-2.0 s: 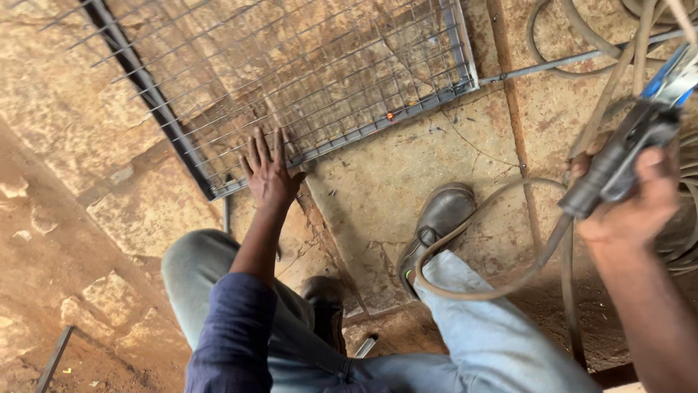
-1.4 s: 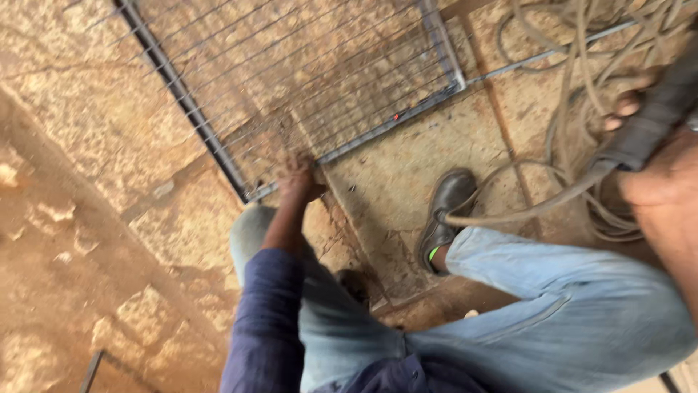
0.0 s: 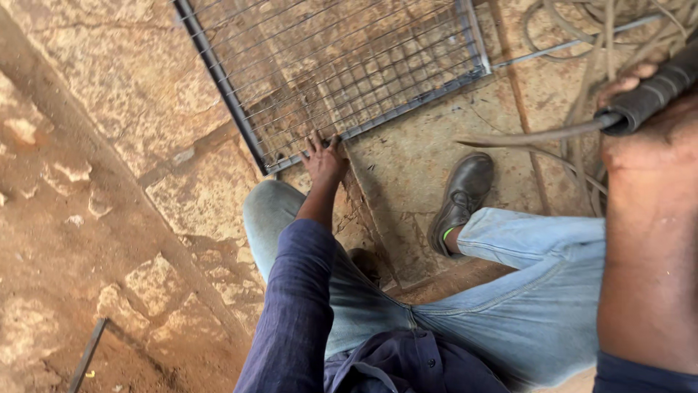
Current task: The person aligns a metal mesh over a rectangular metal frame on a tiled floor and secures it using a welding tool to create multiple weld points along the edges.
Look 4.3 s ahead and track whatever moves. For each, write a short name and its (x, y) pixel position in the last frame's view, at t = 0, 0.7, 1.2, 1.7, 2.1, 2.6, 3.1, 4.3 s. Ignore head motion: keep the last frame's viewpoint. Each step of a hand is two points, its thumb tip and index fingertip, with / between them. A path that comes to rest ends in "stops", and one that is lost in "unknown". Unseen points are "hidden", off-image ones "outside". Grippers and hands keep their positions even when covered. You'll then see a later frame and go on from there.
black and blue welding electrode holder: (659, 92) (633, 103) (630, 118) (628, 133) (678, 93) (684, 107) (653, 101) (441, 181)
left hand: (346, 160)/(336, 133) (348, 168)/(332, 134) (348, 170)/(333, 138) (350, 169)/(334, 135) (351, 160)/(335, 125) (353, 155)/(334, 129) (330, 132)/(325, 129) (333, 139)/(299, 97)
right hand: (686, 81)/(669, 81) (664, 79)/(653, 79) unknown

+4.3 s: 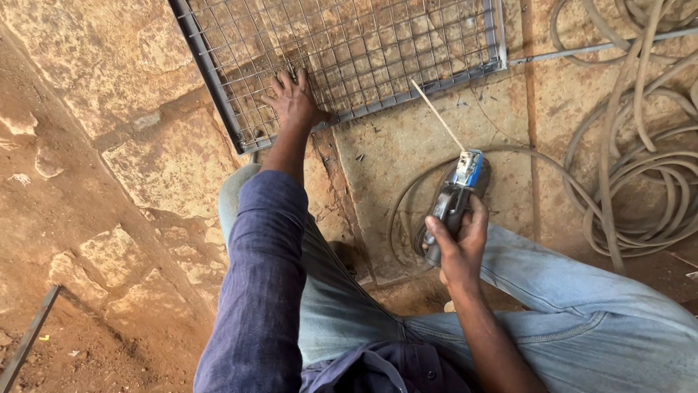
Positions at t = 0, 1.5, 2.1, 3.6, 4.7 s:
black and blue welding electrode holder: (454, 203) (423, 194) (415, 195) stops
left hand: (335, 124)/(299, 68) (350, 112)/(308, 61) (352, 111)/(307, 61) (334, 107)/(308, 61) (340, 112)/(309, 61)
right hand: (431, 220)/(463, 192) (402, 220)/(433, 191) (394, 217)/(424, 187) (386, 217)/(415, 188) (390, 215)/(418, 186)

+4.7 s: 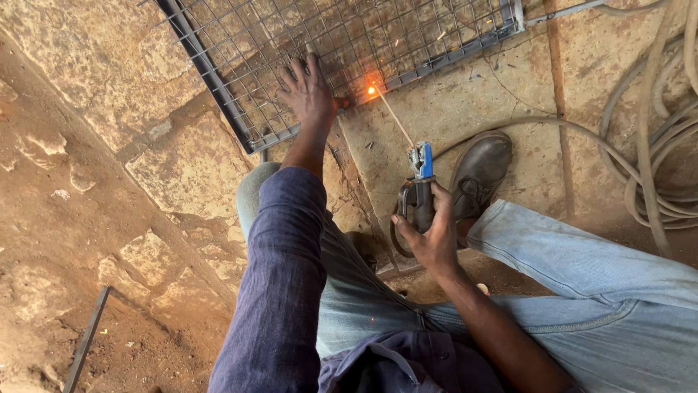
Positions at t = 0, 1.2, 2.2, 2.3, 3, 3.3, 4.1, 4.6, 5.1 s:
black and blue welding electrode holder: (419, 192) (417, 191) (421, 184) (414, 187) (392, 195) (391, 197) (390, 197) (389, 197) (399, 187)
left hand: (344, 105)/(307, 54) (320, 97)/(309, 52) (318, 124)/(281, 61) (314, 126)/(274, 63) (301, 123)/(271, 73) (309, 123)/(272, 76) (278, 106)/(273, 71) (269, 109)/(269, 70) (301, 119)/(273, 71)
right hand: (396, 217)/(424, 185) (396, 216)/(423, 183) (396, 210)/(429, 177) (392, 213)/(423, 180) (375, 225)/(403, 188) (377, 225)/(402, 188) (376, 227)/(398, 188) (376, 225)/(399, 187) (382, 215)/(412, 179)

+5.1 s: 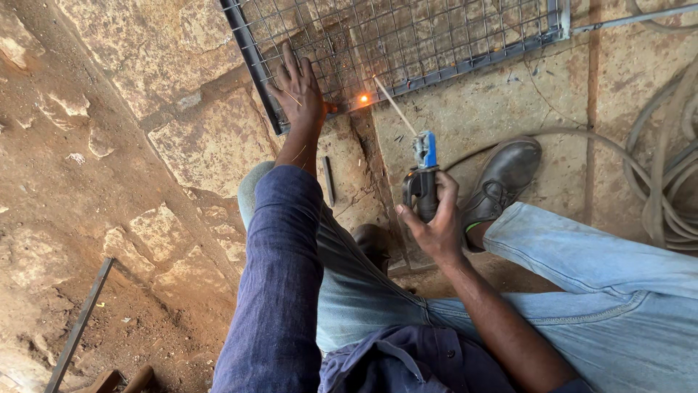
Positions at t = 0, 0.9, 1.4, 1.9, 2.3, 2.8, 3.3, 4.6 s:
black and blue welding electrode holder: (423, 180) (410, 186) (379, 204) (377, 197) (376, 198) (367, 201) (369, 200) (364, 205)
left hand: (326, 107)/(304, 56) (305, 123)/(306, 58) (310, 93)/(301, 63) (303, 85)/(296, 69) (293, 73)/(293, 71) (298, 69)/(294, 69) (294, 77)/(295, 72) (305, 95)/(296, 69)
right hand: (403, 206)/(436, 173) (391, 215)/(418, 176) (365, 232)/(388, 191) (365, 232)/(387, 189) (367, 225)/(383, 186) (369, 230)/(378, 187) (369, 229)/(381, 186) (363, 235)/(373, 192)

